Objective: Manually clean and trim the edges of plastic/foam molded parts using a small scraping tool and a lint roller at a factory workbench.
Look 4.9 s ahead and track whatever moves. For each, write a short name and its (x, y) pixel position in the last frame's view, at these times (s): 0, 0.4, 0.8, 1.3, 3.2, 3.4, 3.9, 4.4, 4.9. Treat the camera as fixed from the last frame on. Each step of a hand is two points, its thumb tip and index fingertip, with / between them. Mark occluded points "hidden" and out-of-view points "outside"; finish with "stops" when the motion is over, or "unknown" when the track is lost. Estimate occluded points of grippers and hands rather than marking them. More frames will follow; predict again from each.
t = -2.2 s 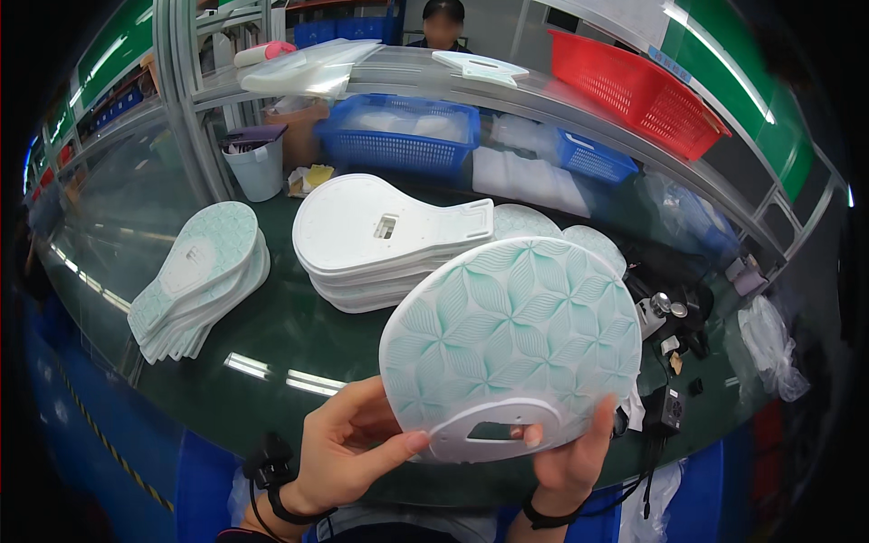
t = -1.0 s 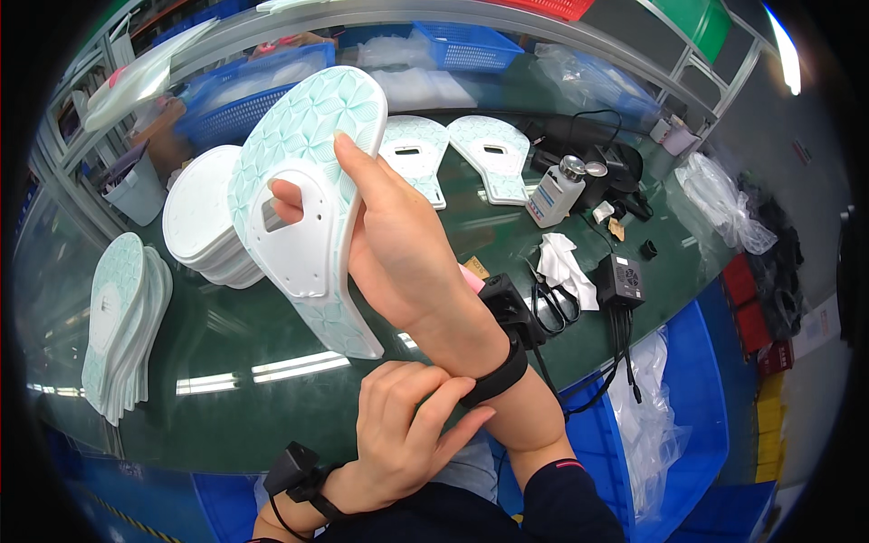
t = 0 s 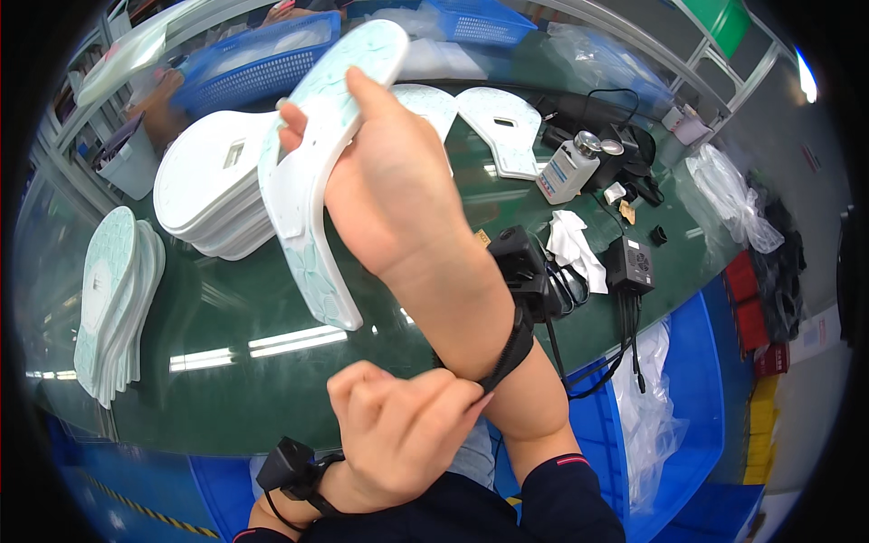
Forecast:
white plastic panel with teal leaf pattern: (315, 156) (312, 162) (300, 165) (268, 152) (362, 183) (358, 184) (391, 232) (409, 268) (412, 277)
left hand: (465, 399)/(463, 385) (463, 428)/(482, 409) (458, 419)/(464, 408) (467, 400)/(451, 379) unknown
right hand: (358, 71)/(323, 82) (391, 70)/(344, 84) (356, 70)/(317, 72) (272, 134)/(261, 108) (499, 146)/(401, 145) (474, 177)/(376, 176) (570, 241)/(481, 201) (583, 283)/(519, 235) (597, 305)/(546, 256)

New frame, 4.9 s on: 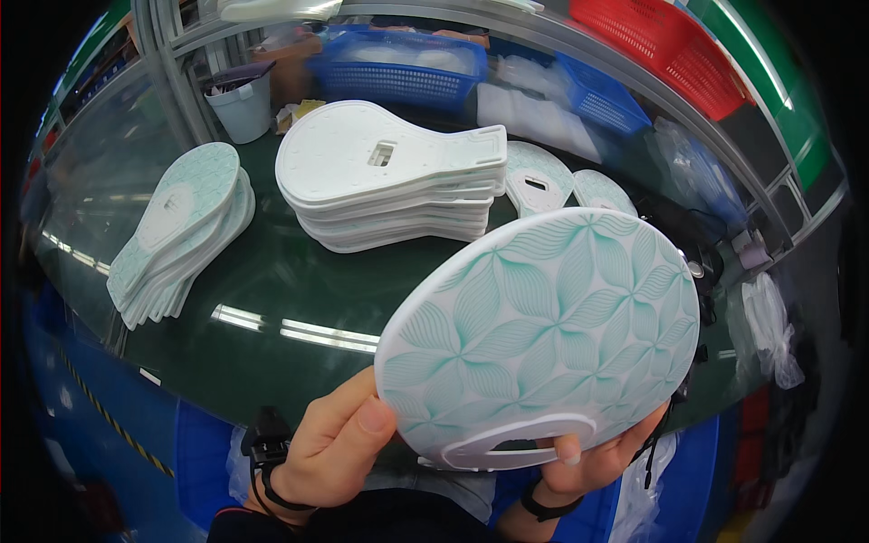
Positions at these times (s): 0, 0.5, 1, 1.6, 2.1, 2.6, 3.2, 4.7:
white plastic panel with teal leaf pattern: (540, 343) (515, 347) (494, 317) (491, 401) (490, 431) (483, 413) (486, 331) (463, 316)
left hand: (369, 407)/(414, 353) (323, 410)/(372, 352) (267, 371)/(310, 301) (472, 429)/(472, 310) (431, 255)/(486, 384) (479, 383)/(459, 347) (457, 270)/(451, 269) (428, 317)/(407, 306)
right hand: (652, 403)/(624, 352) (636, 414)/(605, 353) (624, 415)/(579, 345) (622, 408)/(564, 353) (629, 422)/(586, 376) (603, 386)/(558, 338) (569, 331)/(580, 324) (462, 378)/(521, 361)

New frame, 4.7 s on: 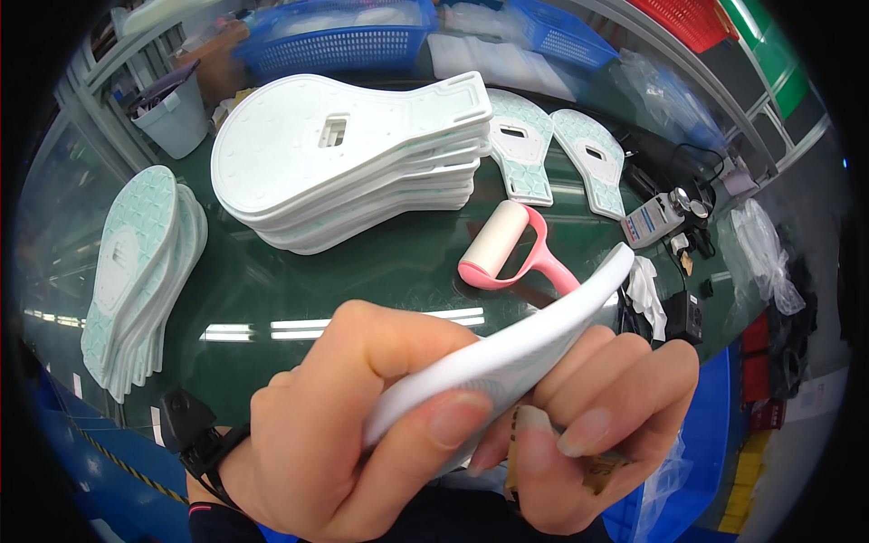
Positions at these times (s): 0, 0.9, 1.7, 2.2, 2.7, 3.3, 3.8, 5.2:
white plastic panel with teal leaf pattern: (500, 367) (516, 370) (523, 377) (503, 369) (516, 373) (467, 366) (486, 300) (559, 283)
left hand: (459, 397)/(413, 354) (469, 416)/(416, 373) (474, 428)/(419, 384) (468, 421)/(419, 388) (465, 419)/(430, 383) (347, 266)/(380, 288) (260, 153)/(370, 151) (269, 243)/(317, 187)
right hand: (509, 438)/(587, 415) (487, 423)/(575, 432) (483, 448)/(578, 439) (500, 424)/(577, 433) (504, 423)/(580, 427) (620, 268)/(625, 254) (546, 400)/(507, 330) (574, 447)/(561, 367)

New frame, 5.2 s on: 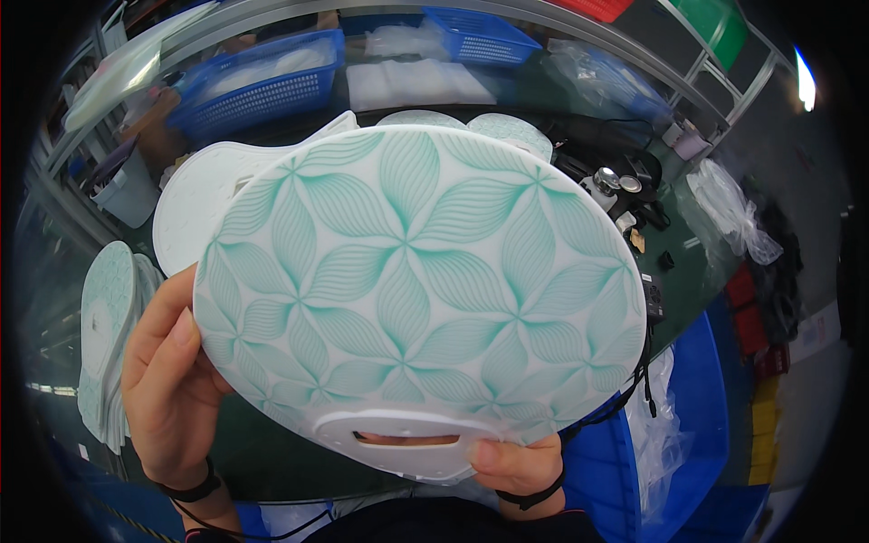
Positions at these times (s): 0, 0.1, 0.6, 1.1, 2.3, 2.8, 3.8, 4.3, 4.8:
white plastic panel with teal leaf pattern: (418, 305) (410, 309) (355, 385) (316, 387) (340, 399) (338, 390) (365, 417) (349, 419) (349, 454)
small scraper blade with tan wrapper: hidden hidden (507, 281) hidden (460, 471) (466, 461) (485, 298) stops
left hand: (175, 312)/(212, 258) (167, 315)/(211, 259) (289, 423)/(305, 364) (281, 396)/(311, 352) (416, 396)/(420, 349) (404, 391)/(413, 350) (281, 408)/(326, 396) (254, 410)/(291, 384) (244, 448)/(289, 417)
right hand: (478, 461)/(452, 383) (476, 461)/(449, 391) (471, 356)/(446, 313) (534, 269)/(548, 263) (404, 446)/(452, 431) (407, 440)/(455, 421) (540, 257)/(552, 236) (453, 457)/(420, 380) (463, 481)/(437, 421)

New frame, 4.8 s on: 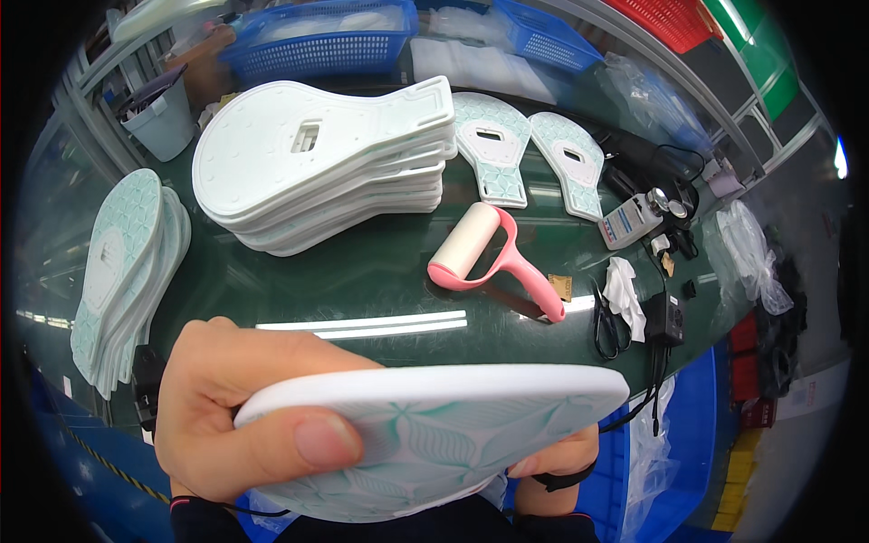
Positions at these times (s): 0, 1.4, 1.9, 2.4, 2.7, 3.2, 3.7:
white plastic panel with teal leaf pattern: (428, 434) (401, 381) (393, 396) (410, 403) (410, 395) (426, 391) (424, 397)
small scraper blade with tan wrapper: (561, 286) (561, 286) (619, 262) (535, 466) (544, 480) (564, 337) (566, 280)
left hand: (359, 435)/(370, 389) (390, 331)/(399, 297) (363, 369)/(377, 336) (391, 401)/(403, 374) (407, 399)/(408, 380) (401, 395)/(406, 374) (391, 387)/(407, 364)
right hand: (517, 468)/(506, 404) (586, 271)/(589, 256) (635, 255)/(638, 246) (454, 437)/(534, 428) (450, 430)/(527, 441) (539, 420)/(596, 394) (637, 281)/(592, 243)

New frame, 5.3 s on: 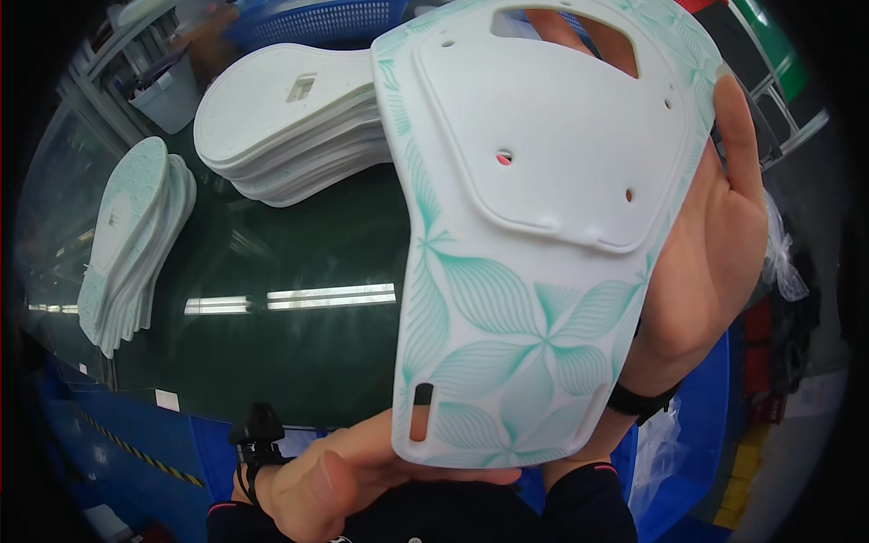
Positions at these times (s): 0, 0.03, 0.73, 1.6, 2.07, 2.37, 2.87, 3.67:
white plastic panel with teal leaf pattern: (543, 204) (544, 206) (361, 291) (311, 279) (309, 285) (309, 281) (340, 286) (385, 302)
pink lint roller: (493, 194) (493, 194) (493, 194) (588, 274) (361, 361) (499, 202) (472, 195) (472, 195)
small scraper blade with tan wrapper: (574, 224) (574, 224) (574, 224) (574, 224) (575, 225) (576, 226) (577, 227) (543, 424)
left hand: (267, 438)/(469, 370) (264, 437)/(460, 367) (329, 409)/(325, 289) (293, 360)/(297, 280) (318, 362)/(312, 295) (286, 360)/(292, 285) (326, 370)/(315, 279) (409, 422)/(365, 317)
right hand: (714, 123)/(632, 49) (710, 122)/(625, 49) (557, 220)/(572, 185) (659, 344)/(677, 295) (616, 419)/(609, 399) (579, 254)/(582, 219) (588, 221)/(599, 208) (449, 426)/(508, 385)

